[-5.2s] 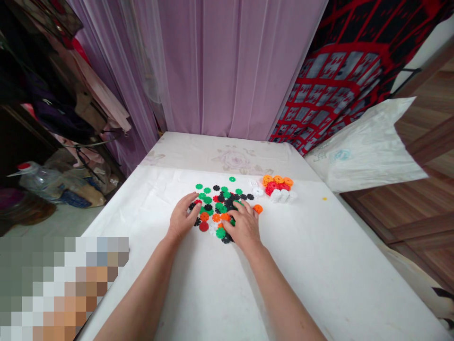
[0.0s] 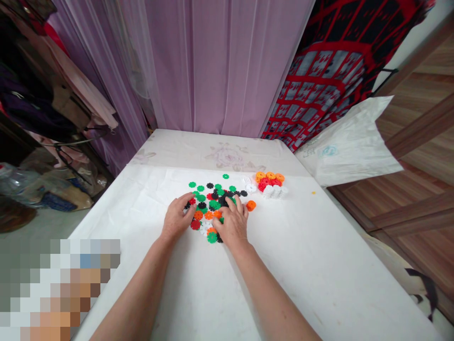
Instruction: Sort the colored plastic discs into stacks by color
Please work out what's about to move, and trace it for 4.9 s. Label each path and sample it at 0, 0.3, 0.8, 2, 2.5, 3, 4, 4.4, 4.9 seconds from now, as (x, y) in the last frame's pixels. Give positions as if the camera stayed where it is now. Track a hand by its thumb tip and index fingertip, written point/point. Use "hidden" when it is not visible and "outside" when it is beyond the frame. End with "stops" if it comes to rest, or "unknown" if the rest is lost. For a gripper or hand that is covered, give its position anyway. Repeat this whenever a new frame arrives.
orange plastic disc: (218, 214) (219, 214) (218, 214) (218, 212) (254, 202) (252, 204) stops
right hand: (217, 217)/(217, 213) (218, 217)/(219, 214) (217, 217)/(219, 213) (220, 214)/(218, 212) (257, 202)/(256, 203) (256, 202)/(256, 204) (248, 205)/(250, 203) stops

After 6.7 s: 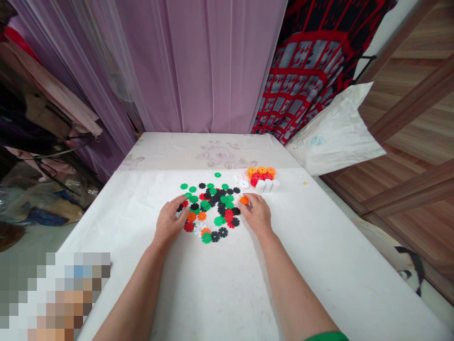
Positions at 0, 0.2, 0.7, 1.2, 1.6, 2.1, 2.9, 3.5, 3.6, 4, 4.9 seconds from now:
orange plastic disc: (201, 216) (201, 216) (201, 216) (201, 216) (201, 216) (201, 216) (230, 215) (248, 201) (248, 200) stops
left hand: (187, 208)/(188, 200) (187, 208)/(188, 200) (186, 207)/(188, 199) (187, 214)/(189, 211) stops
right hand: (242, 203)/(241, 196) (242, 203)/(242, 196) (242, 203)/(243, 198) (225, 209)/(220, 209) (203, 218)/(202, 216) (204, 218)/(202, 215) (233, 215)/(232, 215) (253, 201)/(253, 203) (253, 198)/(253, 200) (249, 198)/(248, 200) (240, 201)/(243, 199)

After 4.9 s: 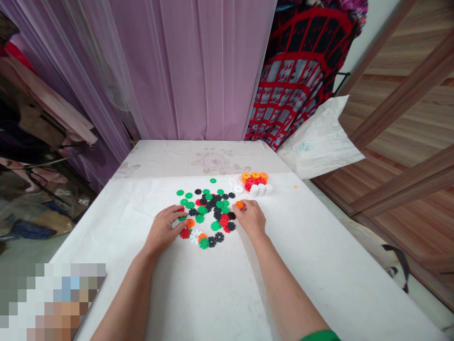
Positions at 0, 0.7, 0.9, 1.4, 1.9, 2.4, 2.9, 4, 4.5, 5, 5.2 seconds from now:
orange plastic disc: (202, 237) (202, 237) (202, 237) (204, 231) (204, 232) (247, 201) (241, 203) (237, 206) stops
green plastic disc: (204, 243) (204, 243) (204, 243) (209, 233) stops
left hand: (186, 220)/(187, 216) (186, 222)/(187, 216) (187, 223)/(188, 216) (188, 223)/(189, 217) (187, 223)/(188, 217) (186, 222)/(188, 217) (186, 221)/(188, 217) (171, 213)/(179, 209) (173, 215)/(183, 211) stops
right hand: (236, 206)/(238, 204) (238, 207)/(239, 201) (215, 226)/(213, 226) (207, 234)/(205, 230) (208, 234)/(205, 230) (245, 206)/(245, 200) (241, 207)/(240, 200) (198, 226)/(196, 222) (205, 216)/(201, 213) (194, 218)/(193, 214) (192, 217)/(194, 213)

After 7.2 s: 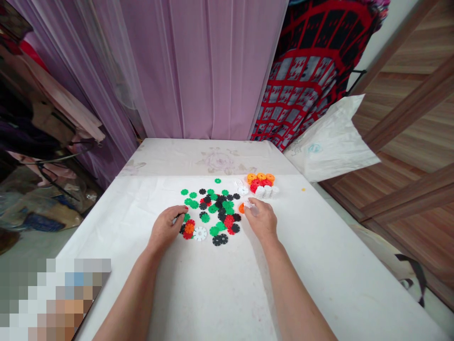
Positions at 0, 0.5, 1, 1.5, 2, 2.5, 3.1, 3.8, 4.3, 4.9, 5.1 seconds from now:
white plastic disc: (248, 204) (250, 202) (248, 201) (247, 202) (260, 191) (260, 192) (245, 204) (261, 191) (261, 189) (253, 198) (251, 195)
right hand: (247, 207)/(247, 200) (249, 206)/(250, 198) (247, 204)/(247, 198) (247, 207)/(247, 200) (265, 193)/(268, 186) (270, 185)/(266, 185) (247, 209)/(246, 201) (262, 196)/(263, 188) (262, 190)/(262, 184) (260, 200)/(255, 197) (255, 199)/(252, 193)

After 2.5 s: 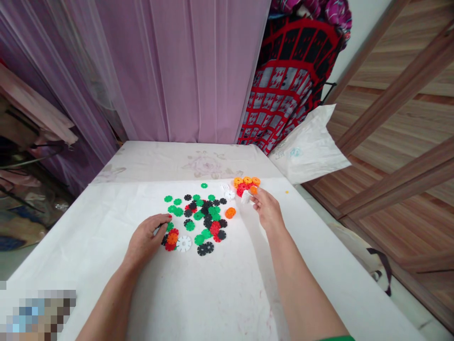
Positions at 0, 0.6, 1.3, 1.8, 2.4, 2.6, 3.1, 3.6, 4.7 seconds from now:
orange plastic disc: (172, 239) (172, 239) (172, 239) (172, 239) (172, 239) (172, 239) (172, 239) (172, 239) (205, 233)
white plastic disc: (246, 197) (232, 209) (247, 196) (247, 194) (240, 203) (238, 200) (239, 198) (236, 202) hidden
left hand: (167, 224)/(171, 221) (166, 225)/(172, 222) (166, 225)/(172, 222) (167, 224)/(172, 221) (167, 224)/(172, 221) (167, 224)/(172, 222) (167, 224)/(171, 221) (163, 224)/(171, 221) (201, 230)/(198, 238)
right hand: (255, 189)/(252, 189) (233, 215)/(233, 206) (248, 200)/(249, 192) (248, 194)/(248, 188) (246, 204)/(242, 201) (242, 203)/(239, 197) (239, 202)/(238, 194) (239, 207)/(234, 205) (214, 237)/(214, 222)

